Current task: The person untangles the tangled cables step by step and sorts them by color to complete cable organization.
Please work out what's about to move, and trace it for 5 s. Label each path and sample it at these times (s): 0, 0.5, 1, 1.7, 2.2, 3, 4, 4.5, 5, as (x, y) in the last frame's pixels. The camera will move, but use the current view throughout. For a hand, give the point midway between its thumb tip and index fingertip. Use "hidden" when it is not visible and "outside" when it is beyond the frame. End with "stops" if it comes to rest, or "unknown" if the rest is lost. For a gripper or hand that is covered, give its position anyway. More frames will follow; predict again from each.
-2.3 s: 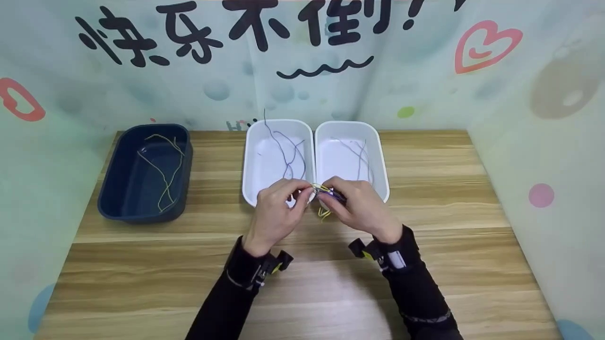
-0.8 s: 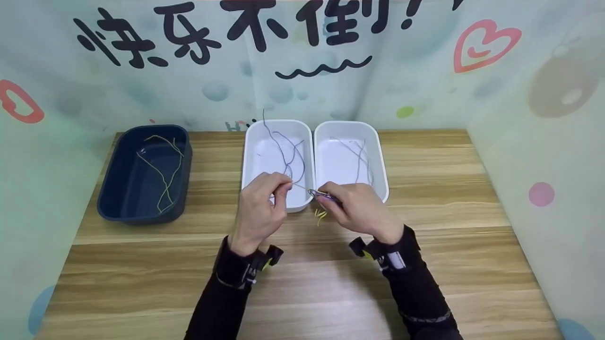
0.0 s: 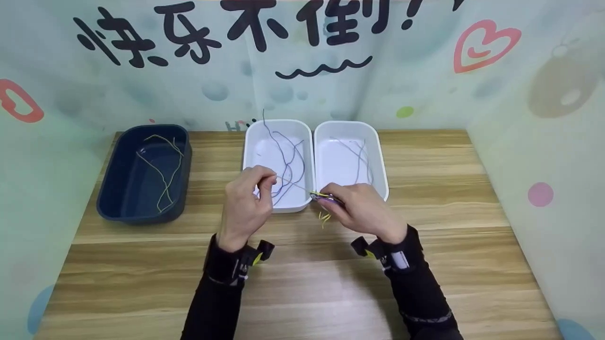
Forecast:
tangled bundle of colored cables: (326, 199) (325, 200) (326, 200) (331, 198) (346, 189) (360, 180) (374, 173) (389, 164) (395, 163)
gray cable: (293, 184) (290, 184) (288, 182) (285, 181) (242, 164) (238, 151) (299, 154) (338, 149) (360, 159)
left hand: (273, 170) (267, 168) (261, 166) (256, 165) (207, 155) (202, 152) (259, 157) (307, 152) (336, 156)
right hand: (319, 194) (318, 198) (322, 196) (327, 193) (342, 186) (354, 178) (366, 167) (382, 155) (388, 153)

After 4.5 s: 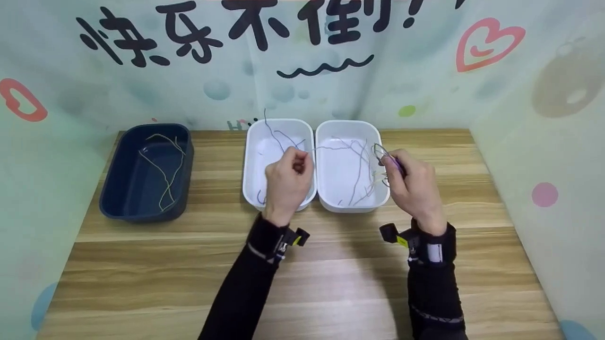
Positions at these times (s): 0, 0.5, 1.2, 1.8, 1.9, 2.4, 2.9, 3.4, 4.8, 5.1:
tangled bundle of colored cables: (390, 163) (396, 162) (397, 162) (396, 162) (396, 162) (395, 162) (394, 162) (380, 167) (343, 182) (343, 182)
gray cable: (338, 148) (364, 157) (363, 163) (359, 168) stops
left hand: (308, 151) (337, 155) (342, 179) (339, 185) (339, 186) (343, 183) (345, 177) (334, 171) (336, 196) (335, 198)
right hand: (383, 154) (389, 153) (389, 153) (388, 153) (388, 153) (386, 154) (384, 154) (374, 159) (337, 175) (337, 175)

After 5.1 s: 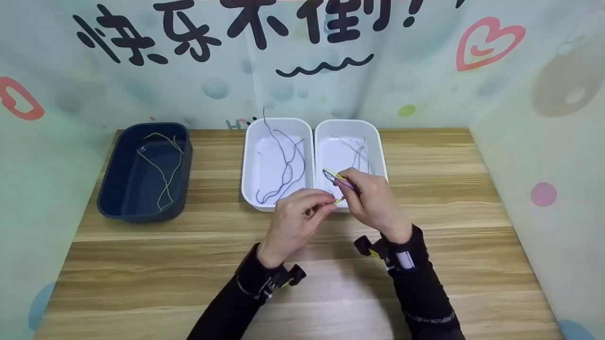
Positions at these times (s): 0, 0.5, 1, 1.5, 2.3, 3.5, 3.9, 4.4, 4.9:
tangled bundle of colored cables: (342, 182) (341, 184) (345, 183) (355, 172) (390, 158) (389, 159) (397, 159) (405, 157) (412, 156)
gray cable: hidden hidden hidden (338, 195) (356, 195) (355, 196) (357, 197) (359, 194) (360, 192)
right hand: (336, 175) (335, 177) (340, 175) (349, 162) (387, 142) (387, 143) (396, 143) (406, 140) (414, 139)

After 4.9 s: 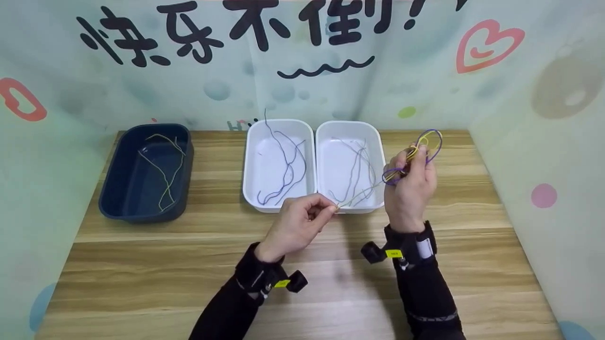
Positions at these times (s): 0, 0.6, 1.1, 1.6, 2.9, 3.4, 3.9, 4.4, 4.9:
tangled bundle of colored cables: (413, 157) (423, 156) (449, 158) (449, 161) (456, 159) (456, 158) (469, 156) (462, 156) (460, 157)
gray cable: (361, 193) (360, 190) (357, 186) (344, 182) (301, 167) (292, 167) (240, 142) (281, 144) (340, 144)
yellow cable: hidden hidden (404, 172) (403, 174) (403, 170) (402, 167) (423, 166) (414, 166) (409, 167)
left hand: (334, 205) (324, 202) (302, 193) (288, 183) (236, 165) (227, 164) (208, 155) (250, 158) (307, 166)
right hand: (415, 141) (426, 139) (456, 138) (458, 137) (465, 134) (466, 134) (480, 135) (473, 133) (470, 133)

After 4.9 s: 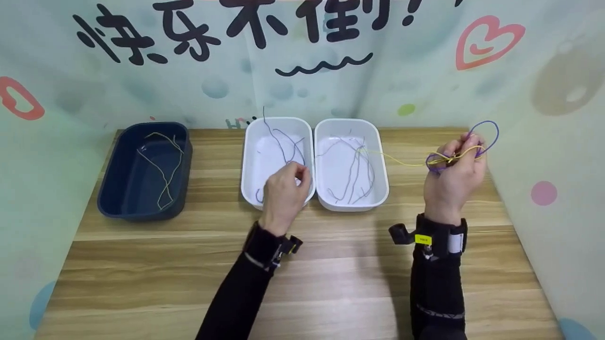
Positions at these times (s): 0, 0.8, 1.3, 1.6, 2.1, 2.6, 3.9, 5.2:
tangled bundle of colored cables: (458, 154) (458, 154) (457, 153) (457, 153) (455, 153) (447, 154) (365, 167) (370, 164)
gray cable: (337, 142) (339, 146) (337, 148) (339, 153) stops
yellow cable: (407, 164) (406, 164) (406, 164) (406, 165) (404, 165) (420, 165) (338, 199) (339, 195)
left hand: (305, 164) (329, 175) (331, 183) (331, 183) (332, 173) (316, 153) (315, 200) (309, 207)
right hand: (468, 130) (467, 129) (465, 129) (466, 129) (463, 129) (453, 129) (359, 150) (366, 146)

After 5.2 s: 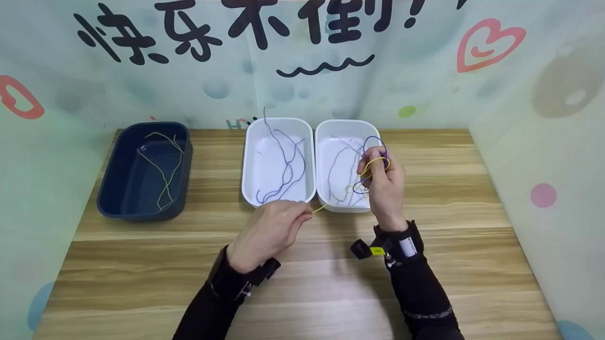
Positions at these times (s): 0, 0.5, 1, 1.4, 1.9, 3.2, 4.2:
tangled bundle of colored cables: (372, 166) (378, 162) (387, 162) (390, 162) (399, 159) stops
yellow cable: (340, 196) (337, 199) (331, 194) (323, 192) (287, 176) (145, 143) (161, 168)
left hand: (310, 209) (299, 207) (289, 201) (277, 197) (256, 187) (143, 162) (156, 178)
right hand: (367, 148) (373, 145) (383, 143) (385, 142) (395, 138) stops

